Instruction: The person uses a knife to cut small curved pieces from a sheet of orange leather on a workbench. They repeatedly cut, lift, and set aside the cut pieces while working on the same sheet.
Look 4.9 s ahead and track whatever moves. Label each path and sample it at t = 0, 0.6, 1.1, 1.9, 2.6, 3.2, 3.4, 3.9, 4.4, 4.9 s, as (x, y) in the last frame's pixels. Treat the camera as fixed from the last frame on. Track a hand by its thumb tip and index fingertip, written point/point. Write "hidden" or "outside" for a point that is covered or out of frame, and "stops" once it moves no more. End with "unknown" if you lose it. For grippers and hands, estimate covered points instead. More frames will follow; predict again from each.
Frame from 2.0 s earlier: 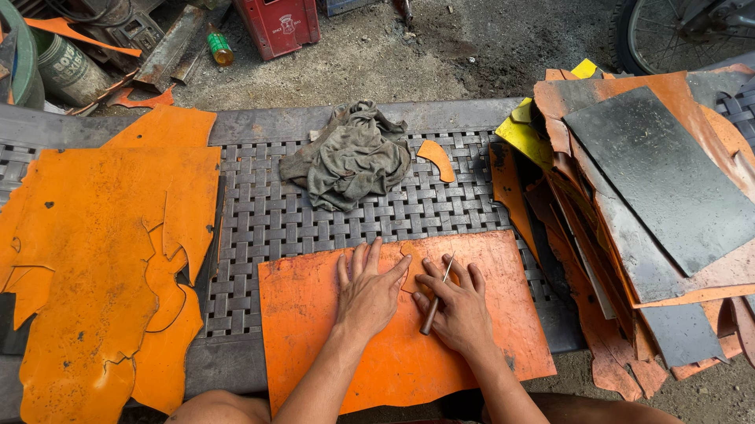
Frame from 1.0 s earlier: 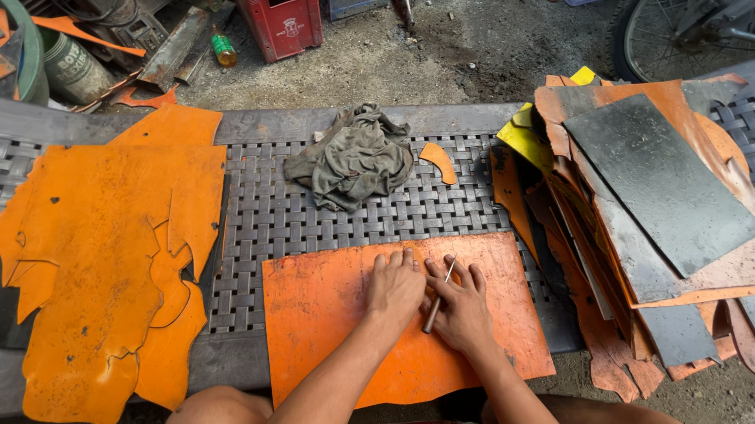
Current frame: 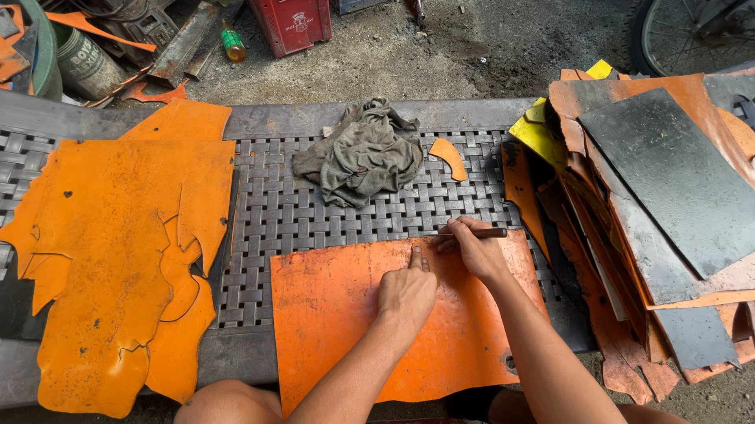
wooden-handled awl: (474, 233) (467, 235) (462, 315) (453, 322) (449, 225) (413, 234) (413, 233) (403, 207) (410, 206) (428, 195)
small curved orange template: (421, 253) (421, 254) (426, 257) hidden hidden (417, 268) (417, 270) (415, 255) stops
left hand: (414, 288)/(411, 292) (417, 289)/(414, 288) (415, 275)/(411, 276) (426, 267)/(426, 271) (444, 280)/(438, 279) (438, 284)/(431, 281) (438, 284)/(430, 280) (437, 286)/(428, 281) (442, 285)/(429, 282) (437, 282)/(425, 271)
right hand: (451, 220)/(441, 233) (444, 226)/(436, 239) (446, 293)/(442, 312) (430, 296)/(428, 309) (419, 228)/(425, 230) (397, 251)/(408, 256) (398, 254)/(405, 255) (383, 223)/(400, 226) (391, 213)/(406, 225) (413, 204)/(428, 215)

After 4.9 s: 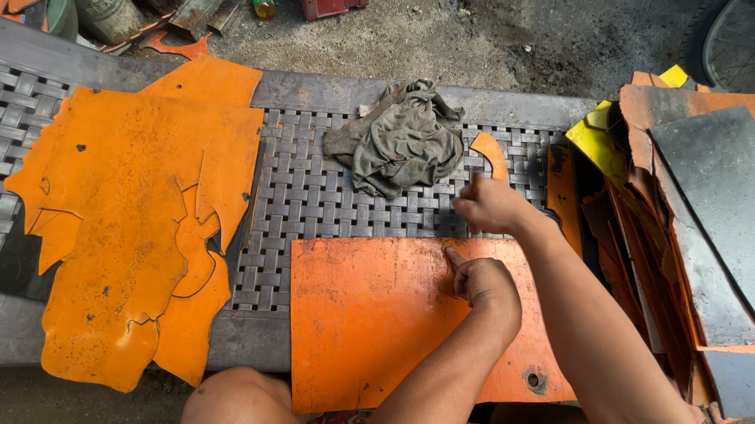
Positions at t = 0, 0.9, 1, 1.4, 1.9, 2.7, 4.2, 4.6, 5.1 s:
wooden-handled awl: (473, 194) (565, 342) (563, 342) (575, 350) (575, 353) (517, 346) (509, 303) stops
small curved orange template: (455, 257) (416, 318) (408, 316) (405, 310) (408, 316) (437, 294) (481, 266) stops
left hand: (470, 289)/(457, 275) (402, 345)/(402, 303) (405, 347)/(393, 309) (383, 325)/(381, 291) (395, 322)/(400, 299) (449, 322)/(420, 285) (471, 283)/(466, 256) stops
right hand: (455, 202)/(470, 216) (556, 321)/(567, 310) (557, 323)/(567, 311) (567, 328)/(572, 317) (566, 330)/(570, 318) (492, 330)/(499, 309) (477, 302)/(489, 277) stops

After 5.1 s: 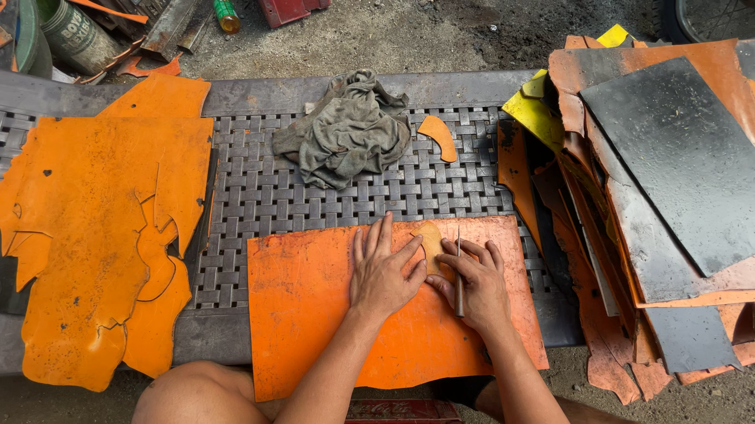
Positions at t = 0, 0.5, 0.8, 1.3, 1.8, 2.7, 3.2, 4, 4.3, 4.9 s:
wooden-handled awl: (459, 280) (459, 281) (459, 282) (458, 283) (455, 290) (479, 188) (481, 212) (439, 329) (431, 320) (585, 268)
left hand: (423, 265)/(419, 240) (416, 257)/(418, 239) (410, 258)/(417, 239) (411, 258)/(417, 239) (416, 265)/(428, 242) (412, 260)/(426, 238) (406, 261)/(428, 238) (421, 252)/(426, 252) (424, 252)/(428, 251) (437, 254)/(443, 246)
right hand: (427, 282)/(438, 260) (429, 280)/(438, 260) (429, 281)/(438, 262) (428, 281)/(437, 266) (430, 281)/(436, 268) (455, 180)/(450, 203) (460, 200)/(456, 220) (430, 308)/(431, 293) (419, 297)/(423, 282) (562, 224)/(540, 222)

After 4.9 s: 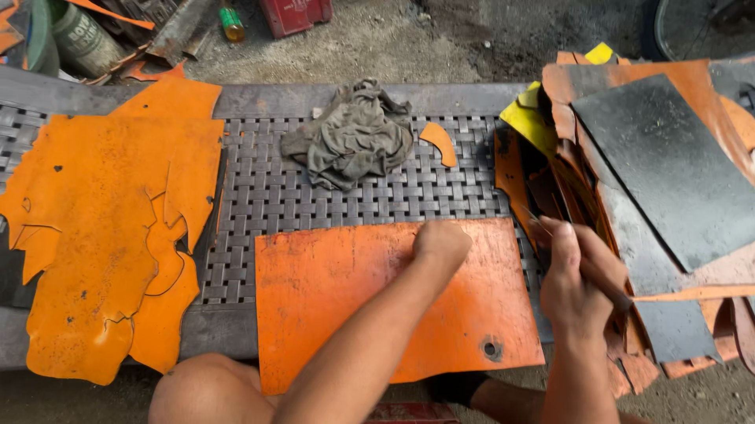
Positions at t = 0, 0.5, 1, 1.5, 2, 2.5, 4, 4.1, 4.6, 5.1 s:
wooden-handled awl: (586, 266) (424, 219) (418, 221) (442, 194) (494, 268) (480, 282) (494, 279) (507, 279) (528, 207) (440, 178)
small curved orange template: hidden (429, 262) (427, 265) (425, 247) (436, 237) (449, 240) (444, 240) (445, 242) (430, 243) (427, 244)
left hand: (441, 257)/(446, 250) (463, 258)/(457, 253) (464, 258)/(459, 258) (463, 259)/(459, 262) (437, 254)/(430, 254) (445, 260)/(445, 244) (446, 253)/(442, 235) (445, 247)/(439, 238) (461, 262)/(459, 269) (460, 262)/(456, 267)
right hand: (565, 226)/(544, 224) (406, 238)/(421, 244) (404, 240)/(408, 236) (415, 199)/(417, 196) (471, 251)/(480, 244) (452, 272)/(465, 258) (470, 264)/(476, 257) (484, 260)/(485, 256) (496, 177)/(483, 189) (419, 166)/(424, 200)

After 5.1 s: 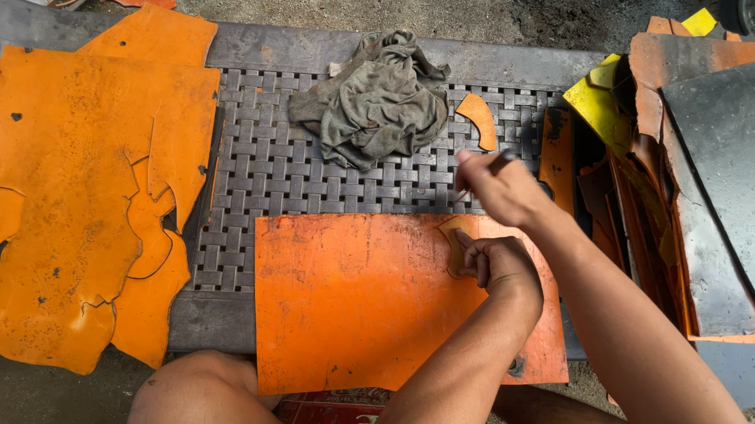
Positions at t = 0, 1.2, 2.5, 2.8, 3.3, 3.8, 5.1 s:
wooden-handled awl: (486, 172) (454, 216) (605, 180) (577, 326) (562, 348) (577, 359) (511, 301)
small curved orange template: (455, 241) (457, 262) (451, 238) (443, 263) (407, 313) (438, 331) (494, 251)
left hand: (493, 266)/(487, 271) (490, 265)/(483, 262) (479, 270)/(474, 263) (417, 322)/(431, 282) (409, 341)/(387, 325) (420, 347)/(414, 311) (486, 270)/(486, 244)
right hand: (463, 156)/(462, 194) (433, 236)/(441, 233) (548, 176)/(556, 189) (560, 303)/(574, 295) (542, 329)/(562, 316) (575, 325)/(572, 309) (489, 288)/(495, 275)

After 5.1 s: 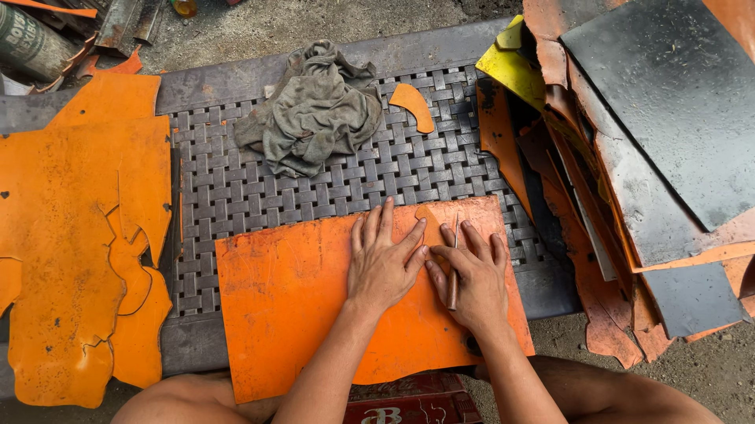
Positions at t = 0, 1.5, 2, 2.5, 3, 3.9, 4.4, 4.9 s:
wooden-handled awl: (453, 271) (453, 274) (452, 274) (483, 261) (487, 199) (483, 262) (493, 311) (466, 304)
small curved orange template: (429, 228) (428, 233) (428, 234) (430, 225) (439, 234) (439, 235) (438, 245) hidden
left hand: (424, 248)/(423, 224) (401, 243)/(421, 225) (417, 248)/(420, 226) (415, 252)/(425, 222) (410, 248)/(433, 219) (414, 241)/(431, 214) (416, 241)/(418, 243) (433, 235)/(431, 239)
right hand: (430, 263)/(436, 250) (430, 265)/(434, 253) (430, 265)/(435, 254) (451, 244)/(453, 240) (462, 183)/(446, 201) (461, 237)/(457, 258) (469, 280)/(455, 282) (439, 275)/(436, 280)

